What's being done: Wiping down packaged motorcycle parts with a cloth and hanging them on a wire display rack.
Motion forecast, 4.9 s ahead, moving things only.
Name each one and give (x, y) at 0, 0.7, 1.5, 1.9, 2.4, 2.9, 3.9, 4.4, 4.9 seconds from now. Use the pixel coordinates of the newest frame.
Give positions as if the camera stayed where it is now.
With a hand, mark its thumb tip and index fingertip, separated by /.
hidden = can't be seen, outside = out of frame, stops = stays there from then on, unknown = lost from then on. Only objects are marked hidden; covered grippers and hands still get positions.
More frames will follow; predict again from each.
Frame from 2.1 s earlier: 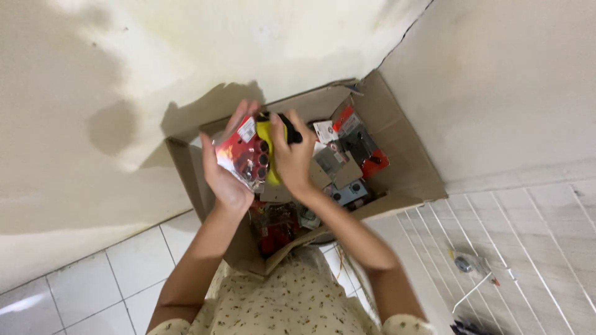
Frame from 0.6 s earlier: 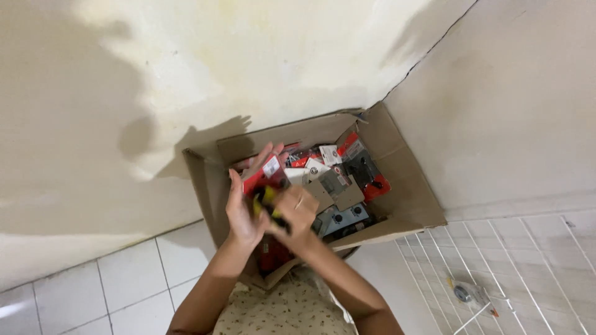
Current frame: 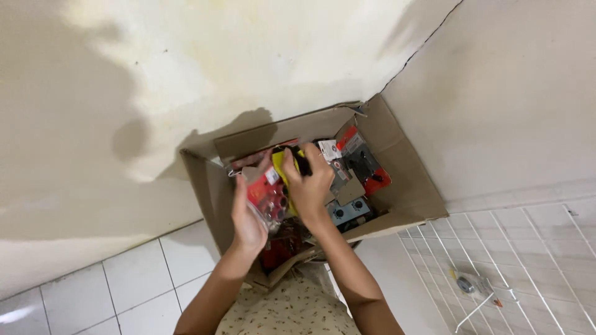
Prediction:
yellow cloth with black trim: (287, 167) (283, 175) (295, 178) (306, 185) stops
red and clear blister pack of small parts: (267, 197) (255, 194) (242, 176) (314, 256) outside outside hidden hidden hidden
left hand: (233, 177)/(266, 156) (235, 171)/(266, 158) (239, 166)/(269, 165) unknown
right hand: (284, 161)/(290, 164) (275, 170)/(285, 170) (297, 215)/(293, 198) (334, 293)/(316, 270) outside outside unknown

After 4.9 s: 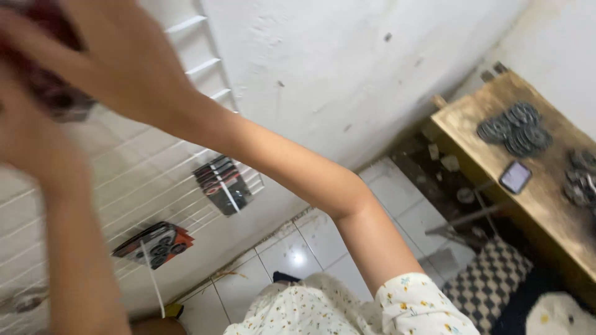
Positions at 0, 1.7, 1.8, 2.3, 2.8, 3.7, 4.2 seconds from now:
right hand: (16, 35)/(18, 4) outside outside outside outside outside outside

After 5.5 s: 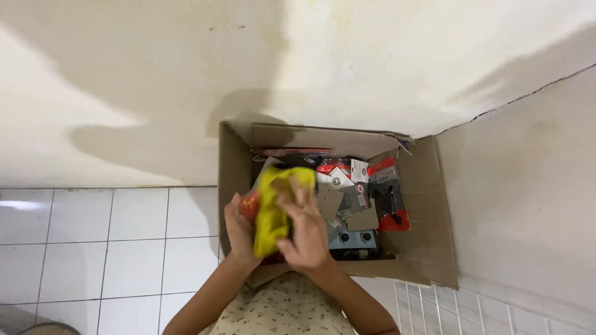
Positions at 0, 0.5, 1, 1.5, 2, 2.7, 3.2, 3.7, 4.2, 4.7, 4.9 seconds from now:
yellow cloth with black trim: (279, 207) (267, 209) (272, 212) (282, 194) (280, 205) (286, 201) (301, 205) (330, 180) (258, 228) (288, 209) (300, 204)
red and clear blister pack of small parts: (250, 207) (268, 168) (254, 180) (266, 217) (256, 211) (254, 215) (257, 211) (256, 211) (254, 201) (253, 191) (270, 227)
left hand: (234, 196)/(275, 192) (220, 183)/(263, 163) (220, 178)/(264, 154) (235, 185)/(264, 177) (263, 208)/(272, 186) (264, 210)/(267, 171) (264, 215)/(266, 176) (230, 203)/(261, 176) (247, 182)/(276, 183) (254, 199)/(278, 190) (261, 214)/(280, 210)
right hand: (258, 255)/(261, 213) (252, 282)/(244, 224) (266, 252)/(255, 213) (269, 229)/(259, 197) (283, 197)/(290, 172) (306, 202)/(316, 167) (320, 194)/(324, 169) (358, 177)/(373, 151) (262, 278)/(251, 274) (327, 227)/(328, 221) (334, 192)/(331, 178)

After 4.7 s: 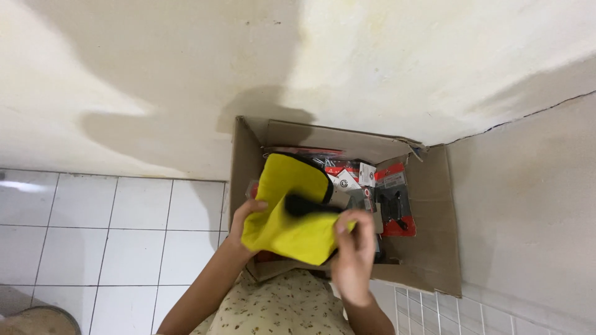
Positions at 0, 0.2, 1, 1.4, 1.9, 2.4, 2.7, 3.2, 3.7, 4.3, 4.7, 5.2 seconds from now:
yellow cloth with black trim: (293, 212) (305, 207) (309, 243) (308, 211) (294, 207) (277, 246) (276, 234) (268, 251) (296, 208) (289, 210) (261, 242) (266, 239)
red and clear blister pack of small parts: (253, 191) (268, 227) (278, 220) (277, 230) (272, 230) (275, 208) (259, 242) (270, 210) (274, 225) (267, 223) (269, 203) (262, 196)
left hand: (261, 201)/(284, 193) (265, 216)/(284, 212) (272, 239)/(289, 231) (291, 223)/(295, 193) (257, 200)/(286, 192) (252, 190)/(292, 196) (265, 195)/(292, 205) (254, 191)/(284, 199) (256, 207)/(282, 198) (237, 206)/(276, 185) (239, 205)/(267, 193) (235, 188)/(265, 170)
right hand: (333, 232)/(336, 226) (344, 198)/(342, 184) (329, 223)/(323, 204) (323, 207)/(324, 201) (286, 219)/(302, 192) (274, 254)/(273, 231) (271, 236)/(273, 222) (271, 244)/(266, 229) (291, 225)/(292, 201) (278, 226)/(282, 205) (274, 236)/(280, 214) (280, 238)/(281, 214)

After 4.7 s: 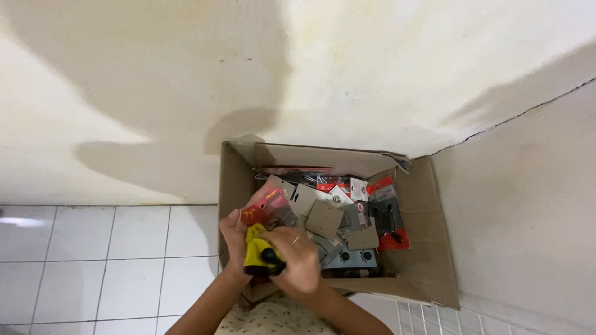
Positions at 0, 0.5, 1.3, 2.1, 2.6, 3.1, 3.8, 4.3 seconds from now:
yellow cloth with black trim: (263, 250) (268, 248) (288, 224) (291, 218) (272, 254) (302, 227) (264, 246) (307, 233)
red and clear blister pack of small parts: (270, 212) (263, 205) (265, 230) (269, 226) (266, 206) (266, 224) (279, 215) (275, 222)
left hand: (241, 215)/(268, 203) (237, 197)/(265, 180) (231, 200)/(273, 188) (259, 200)/(288, 187) (237, 194)/(281, 185) (245, 210)/(274, 195) (246, 221)/(285, 196) (251, 204)/(274, 194)
right hand: (275, 245)/(280, 221) (282, 247)/(282, 223) (289, 232)/(287, 211) (286, 226)/(289, 207) (270, 248)/(275, 234) (283, 238)/(289, 219) (272, 238)/(276, 221) (293, 232)/(306, 215)

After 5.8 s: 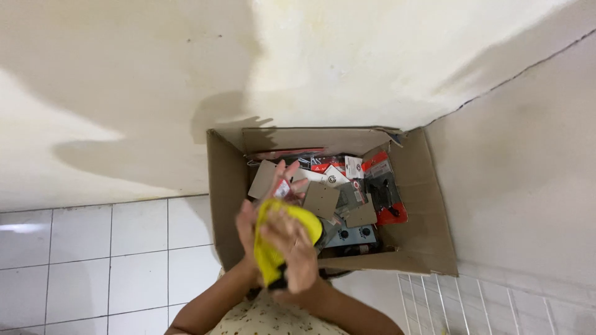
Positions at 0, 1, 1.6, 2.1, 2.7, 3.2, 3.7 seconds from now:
yellow cloth with black trim: (282, 240) (355, 233) (340, 222) hidden hidden hidden hidden
red and clear blister pack of small parts: (280, 193) hidden hidden hidden outside outside outside
right hand: (260, 259)/(268, 226) (335, 228)/(353, 216) unknown

